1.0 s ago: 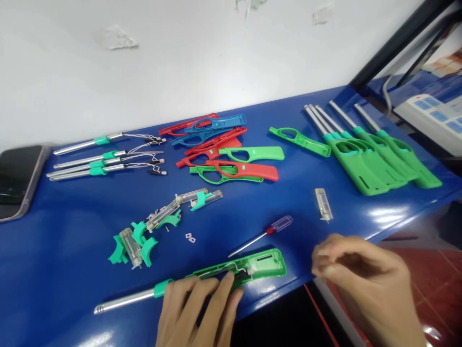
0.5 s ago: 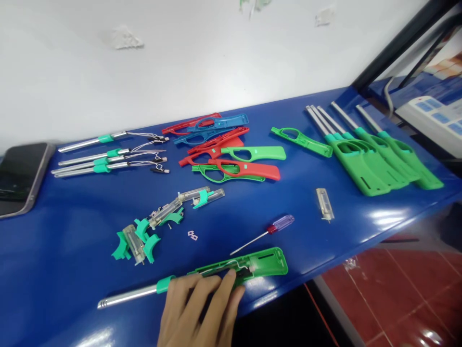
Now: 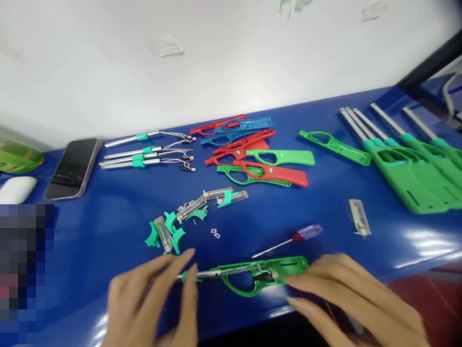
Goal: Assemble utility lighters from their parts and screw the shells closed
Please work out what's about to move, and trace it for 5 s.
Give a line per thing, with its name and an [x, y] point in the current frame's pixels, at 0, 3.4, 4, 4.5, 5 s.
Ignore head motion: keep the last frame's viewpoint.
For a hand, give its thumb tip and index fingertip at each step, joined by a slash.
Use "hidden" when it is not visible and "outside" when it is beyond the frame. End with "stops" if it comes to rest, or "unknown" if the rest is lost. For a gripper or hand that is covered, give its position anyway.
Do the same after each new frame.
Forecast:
right hand: [303, 290]/[295, 287] [261, 287]/[252, 276] [258, 290]/[251, 277] [256, 288]/[250, 278] [259, 285]/[249, 276]

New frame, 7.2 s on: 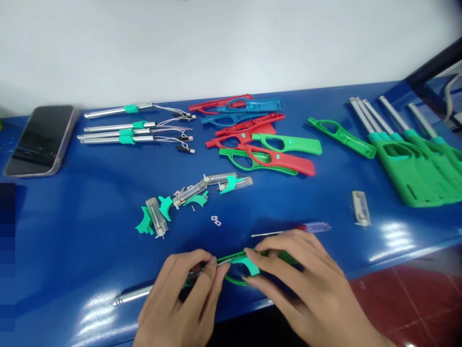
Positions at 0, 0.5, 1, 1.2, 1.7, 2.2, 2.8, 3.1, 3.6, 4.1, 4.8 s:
green lighter shell with metal nozzle: [230, 263] [230, 265] [238, 263] [240, 262] [240, 262] [241, 263] [241, 260] stops
teal plastic trigger: [247, 264] [246, 265] [249, 266] [249, 266] [249, 266] [249, 266] [254, 268] [255, 268] [254, 270] [253, 269] [255, 266]
screwdriver with red and clear handle: [300, 228] [290, 229] [295, 228] stops
left hand: [213, 270]/[217, 270] [215, 267]/[219, 271] [199, 280]/[236, 262] [220, 278]/[239, 260] [220, 290]/[237, 262] [229, 304]/[236, 263] [226, 294]/[243, 261] [229, 285]/[248, 264] [256, 337]/[245, 267] [254, 326]/[245, 265] [235, 285]/[247, 265]
right hand: [253, 270]/[247, 257] [272, 270]/[261, 254] [293, 263]/[273, 267] [288, 264]/[270, 265] [288, 267]/[268, 265] [289, 265]/[270, 266] [277, 265]/[269, 266] [287, 264]/[270, 268] [293, 266]/[272, 270] [287, 263]/[271, 267] [280, 258]/[265, 266]

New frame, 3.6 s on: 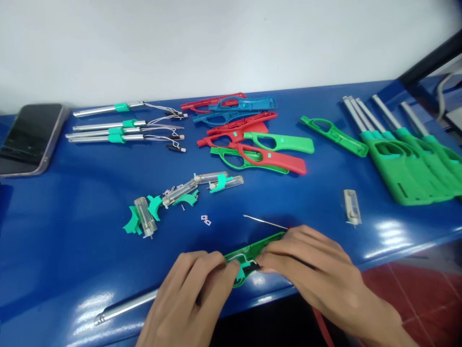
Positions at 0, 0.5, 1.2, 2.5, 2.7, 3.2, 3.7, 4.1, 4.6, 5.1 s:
green lighter shell with metal nozzle: [230, 259] [229, 259] [230, 258] [229, 258] [229, 258] [229, 259] [229, 262] [231, 264] [234, 268] [236, 270]
left hand: [242, 338]/[235, 267] [241, 326]/[234, 265] [222, 286]/[237, 265] [214, 276]/[238, 265] [215, 278]/[237, 265] [219, 282]/[238, 262] [240, 335]/[239, 267] [224, 287]/[240, 268] [227, 292]/[242, 272] [227, 287]/[242, 272]
right hand: [279, 266]/[260, 269] [274, 263]/[259, 267] [268, 258]/[253, 266] [268, 257]/[256, 267] [269, 256]/[256, 268] [262, 263]/[253, 268] [266, 269]/[252, 267] [263, 265]/[254, 266] [268, 262]/[254, 269] [260, 279]/[253, 268]

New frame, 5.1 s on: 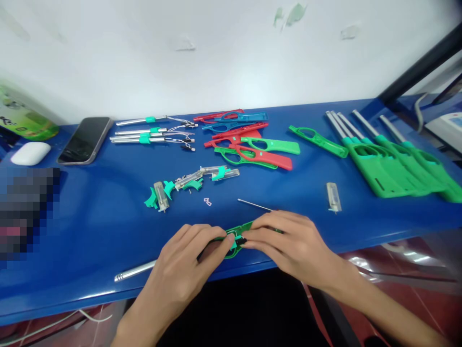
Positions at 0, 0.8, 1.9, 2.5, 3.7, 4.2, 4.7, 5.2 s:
green lighter shell with metal nozzle: [229, 236] [223, 241] stops
left hand: [221, 245]/[234, 238] [213, 247]/[220, 232] [209, 258]/[226, 245] [222, 255]/[227, 245] unknown
right hand: [247, 243]/[244, 240] [248, 243]/[246, 240] [249, 243]/[244, 237] [258, 243]/[244, 238] [263, 242]/[245, 235] [264, 242]/[245, 234] [264, 242]/[245, 234] [264, 237]/[247, 230]

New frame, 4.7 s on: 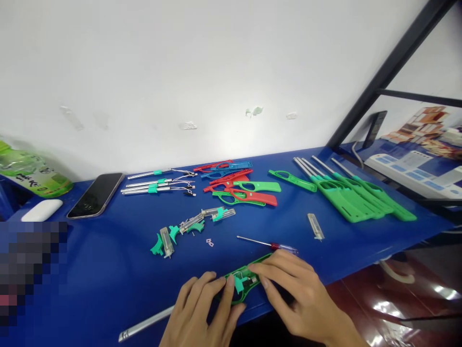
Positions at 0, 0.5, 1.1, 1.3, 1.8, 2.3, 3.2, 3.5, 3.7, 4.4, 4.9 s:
green lighter shell with metal nozzle: [230, 282] [231, 284] [227, 288] [225, 288] [223, 290] stops
clear lighter gas tank: [226, 213] [226, 213] [226, 213] [226, 213] [226, 213] [229, 214] [234, 215] [232, 217] [236, 222] [239, 257] [235, 263]
small pink metal lever: [209, 241] [209, 241] [209, 241] [209, 241] [209, 241] [209, 241] hidden hidden hidden hidden [224, 268]
right hand: [267, 278]/[249, 271] [266, 272]/[250, 266] [286, 257]/[274, 253] [286, 256]/[275, 252] [252, 227]/[245, 221] unknown

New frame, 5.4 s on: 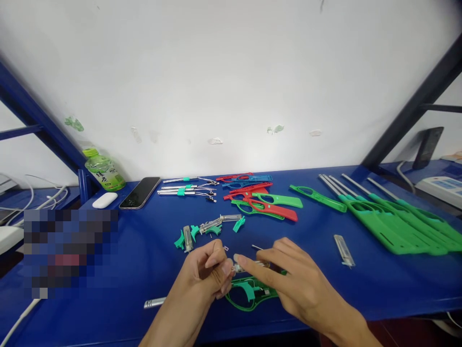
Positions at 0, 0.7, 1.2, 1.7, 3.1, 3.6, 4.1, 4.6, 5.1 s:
green lighter shell with metal nozzle: [235, 288] [238, 289] [238, 286] [236, 288] [250, 285] stops
clear lighter gas tank: [243, 267] [293, 255] [282, 296] [281, 321] [274, 265] [272, 263] [269, 267] [270, 265] [266, 266]
small pink metal lever: [256, 261] [280, 260] [286, 321] hidden hidden hidden hidden hidden hidden
left hand: [244, 256]/[209, 270] [241, 270]/[255, 273] [241, 290]/[254, 282] [241, 294]/[255, 287] [241, 276]/[255, 274] [243, 281]/[255, 278] [242, 278]/[254, 277] [238, 285]/[254, 275] [240, 281]/[255, 278]
right hand: [271, 262]/[238, 259] [292, 263]/[286, 257] [271, 277]/[274, 291] [265, 282]/[272, 300] [273, 264]/[273, 272] [268, 264]/[269, 270] [266, 271]/[265, 275] [270, 270]/[265, 269] [274, 271]/[265, 268]

